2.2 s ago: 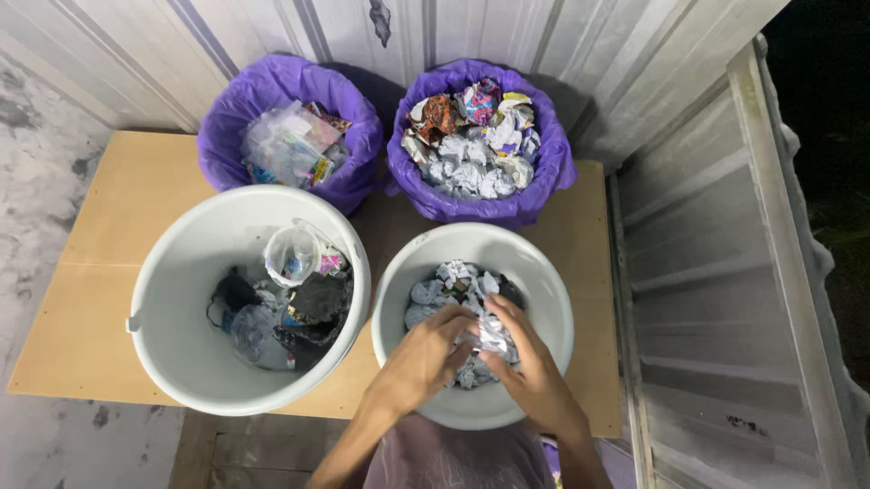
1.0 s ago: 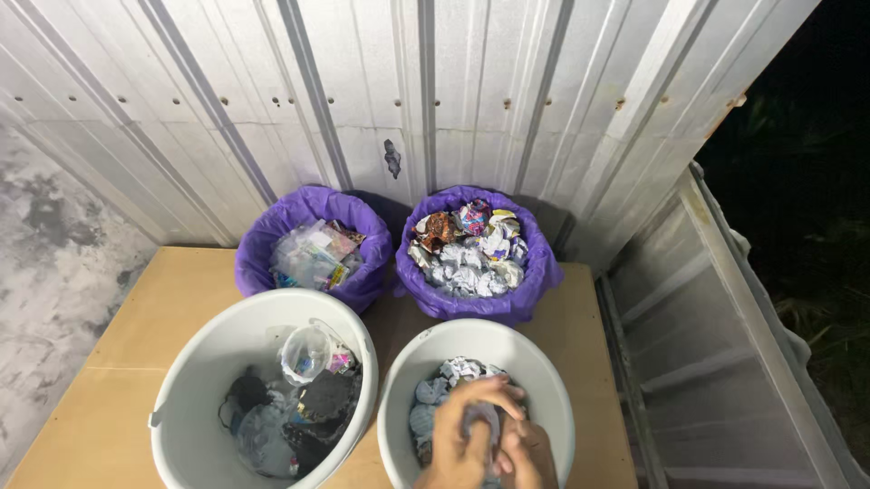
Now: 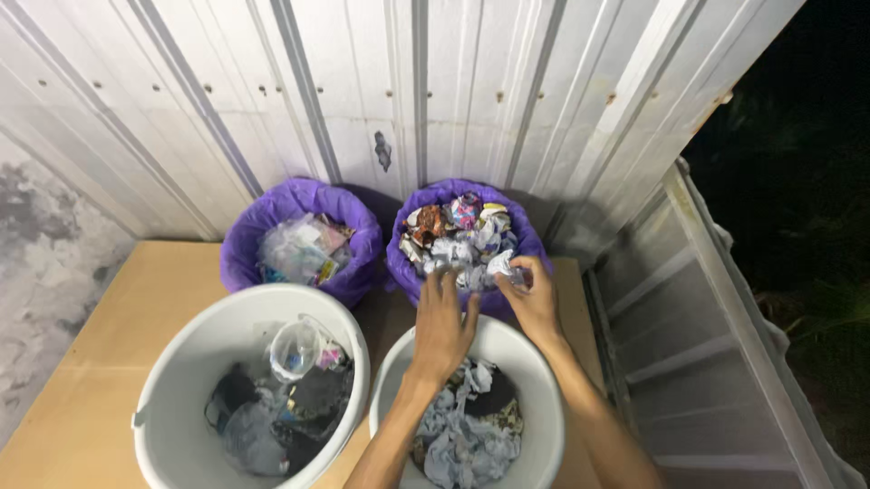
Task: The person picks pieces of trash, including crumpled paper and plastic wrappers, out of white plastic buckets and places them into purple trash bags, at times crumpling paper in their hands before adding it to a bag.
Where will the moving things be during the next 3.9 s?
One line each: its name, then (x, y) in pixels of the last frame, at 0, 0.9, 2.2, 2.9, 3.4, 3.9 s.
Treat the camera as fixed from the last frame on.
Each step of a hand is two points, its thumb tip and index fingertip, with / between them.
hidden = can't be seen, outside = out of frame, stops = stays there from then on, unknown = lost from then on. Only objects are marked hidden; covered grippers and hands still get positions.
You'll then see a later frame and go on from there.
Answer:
crumpled white paper ball: hidden hidden (501, 393) (489, 399) (483, 407) (492, 411)
left hand: (479, 293)/(461, 265) (480, 311)/(471, 284) (507, 434)/(499, 391) (492, 424)/(487, 385) (481, 413)/(474, 404) (492, 430)/(488, 396)
right hand: (497, 275)/(510, 263) (498, 289)/(496, 274) (536, 392)/(509, 365) (503, 416)/(498, 386) (472, 448)/(487, 395) (486, 428)/(503, 402)

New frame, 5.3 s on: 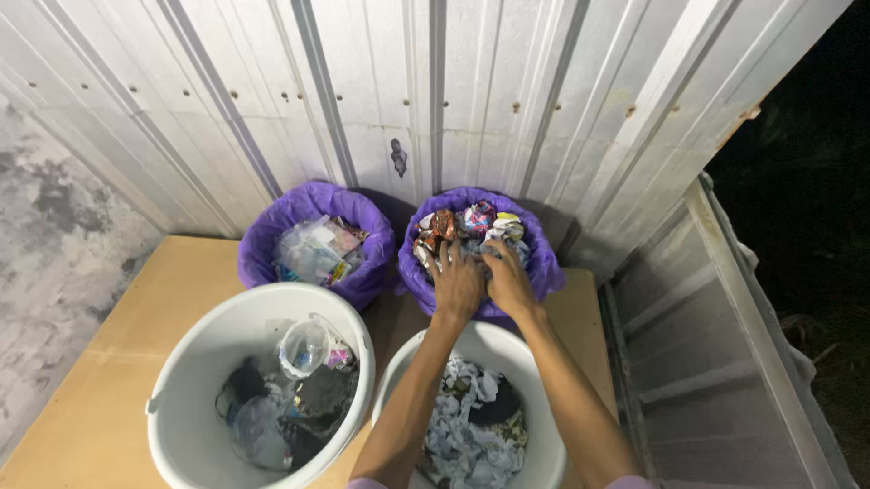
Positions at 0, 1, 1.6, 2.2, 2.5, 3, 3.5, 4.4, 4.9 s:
small crumpled white paper wad: hidden hidden hidden (443, 404) (453, 454) (444, 462) (478, 485) (527, 274) (530, 270)
left hand: (482, 261)/(471, 250) outside outside (466, 487)/(468, 480) (489, 462)/(478, 423) (425, 440)/(410, 395) (470, 461)/(493, 418) (432, 436)/(431, 426) (421, 436)/(442, 415)
right hand: (491, 274)/(474, 248) (459, 449)/(446, 424) (445, 433)/(431, 420) (457, 418)/(453, 382) (481, 446)/(473, 414) (490, 462)/outside outside/(482, 483) (517, 277)/(539, 288) (550, 343)/(561, 345)

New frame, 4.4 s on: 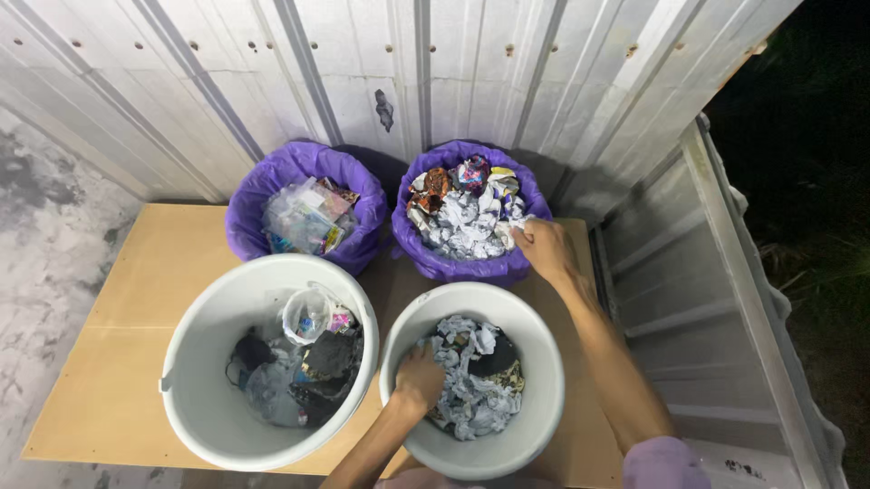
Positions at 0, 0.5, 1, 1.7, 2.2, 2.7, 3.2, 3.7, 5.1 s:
crumpled white paper ball: hidden (454, 352) (487, 366) (480, 391) (483, 362) (462, 240) stops
left hand: (433, 380)/(432, 372) (425, 384)/(444, 365) (478, 395)/(479, 365) (471, 385)/(480, 377) (465, 374)/(458, 344) (456, 405)/(452, 397) (463, 407)/(467, 396) (453, 425)/(447, 413) (468, 380)/(464, 365)
right hand: (510, 229)/(532, 239) (544, 294)/(555, 295) (499, 383)/(508, 342) (495, 383)/(488, 369) (490, 378)/(497, 349) (463, 249)/(461, 245) (496, 282)/(494, 273) (496, 389)/(496, 379) (499, 385)/(495, 370)

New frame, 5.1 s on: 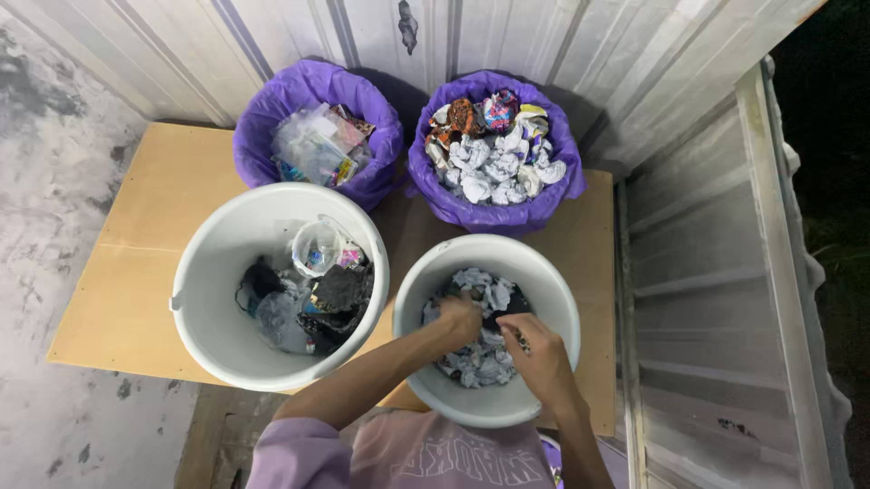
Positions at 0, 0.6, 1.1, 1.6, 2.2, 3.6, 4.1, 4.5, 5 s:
ball of white paper scraps: hidden (485, 306) (497, 311) (496, 307) (486, 311) (477, 356) (487, 350) (500, 284) (495, 137)
left hand: (472, 325)/(469, 311) (473, 324)/(481, 294) (491, 338)/(494, 280) (474, 317)/(484, 292) (478, 307)/(484, 288) (473, 348)/(495, 332) (488, 338)/(500, 328) (469, 311)/(469, 250) (471, 351)/(463, 328)
right hand: (504, 332)/(502, 318) (511, 312)/(509, 301) (503, 323)/(511, 290) (503, 326)/(512, 303) (491, 332)/(497, 290) (493, 374)/(502, 366) (498, 363)/(486, 356) (507, 304)/(509, 290) (482, 155)/(512, 162)

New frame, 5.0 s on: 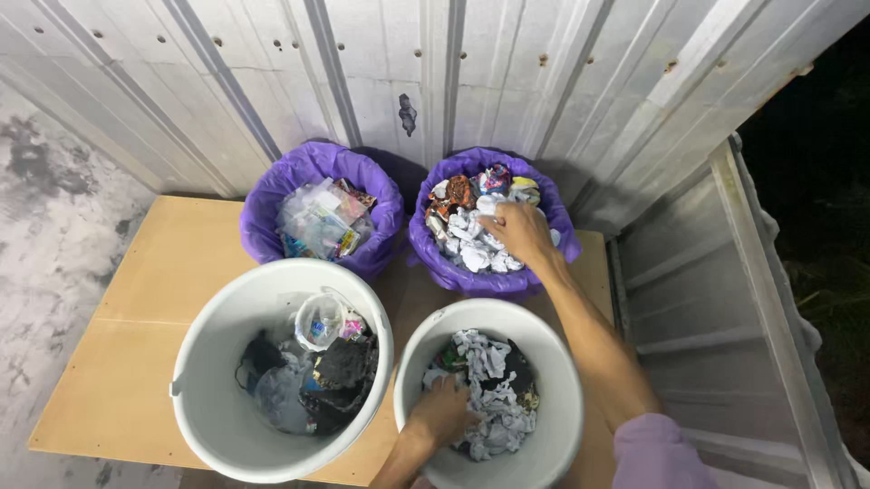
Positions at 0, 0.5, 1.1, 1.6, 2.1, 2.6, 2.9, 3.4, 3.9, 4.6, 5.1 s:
large wad of white paper scraps: hidden (478, 351) (473, 343) (476, 346) (499, 395) (500, 413) (500, 398) (496, 378) (501, 391) (503, 400) (511, 419)
left hand: (476, 418)/(466, 393) (471, 415)/(463, 407) (448, 411)/(447, 409) (457, 431)/(455, 423) (458, 400)/(458, 397) (457, 385)/(454, 386) (455, 397)/(450, 392) (469, 384)/(475, 375) (520, 432)/(505, 382) (510, 412)/(509, 379) (509, 410)/(530, 390)
right hand: (478, 221)/(507, 227) (499, 344)/(508, 342) (485, 382)/(460, 355) (491, 358)/(464, 340) (511, 408)/(496, 385) (504, 427)/(497, 407) (508, 406)/(502, 387) (493, 404)/(497, 355) (509, 408)/(495, 378) (524, 382)/(497, 370) (517, 389)/(499, 369)

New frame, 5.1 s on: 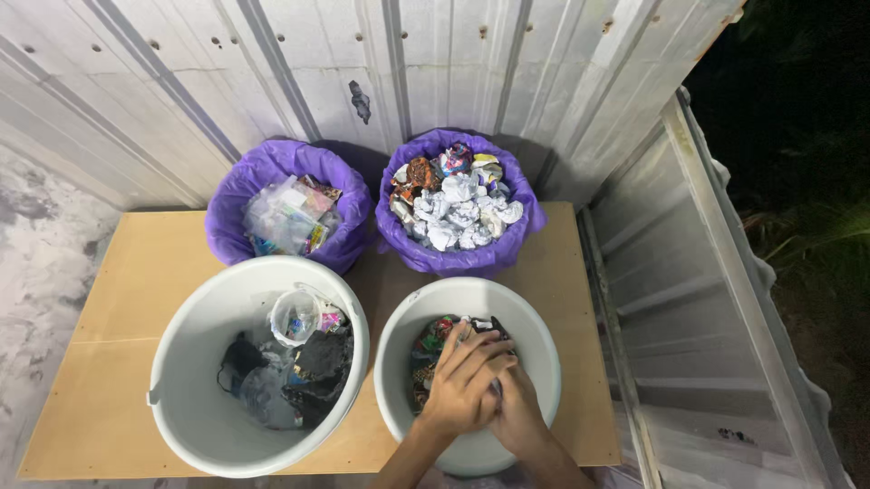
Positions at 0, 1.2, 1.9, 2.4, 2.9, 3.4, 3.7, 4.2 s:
large wad of white paper scraps: (495, 388) (458, 382) (475, 373) (498, 215) (495, 185) (502, 177) stops
left hand: (490, 379)/(508, 358) (463, 361)/(466, 346) (480, 369)/(480, 335) (456, 383)/(452, 354) (451, 395)/(454, 380) (457, 387)/(452, 370) stops
right hand: (501, 361)/(482, 345) (490, 373)/(469, 349) (477, 392)/(468, 359) (500, 233)/(507, 202) (496, 180)/(495, 173) (483, 267)/(490, 249) (469, 362)/(469, 347) (495, 380)/(480, 368)

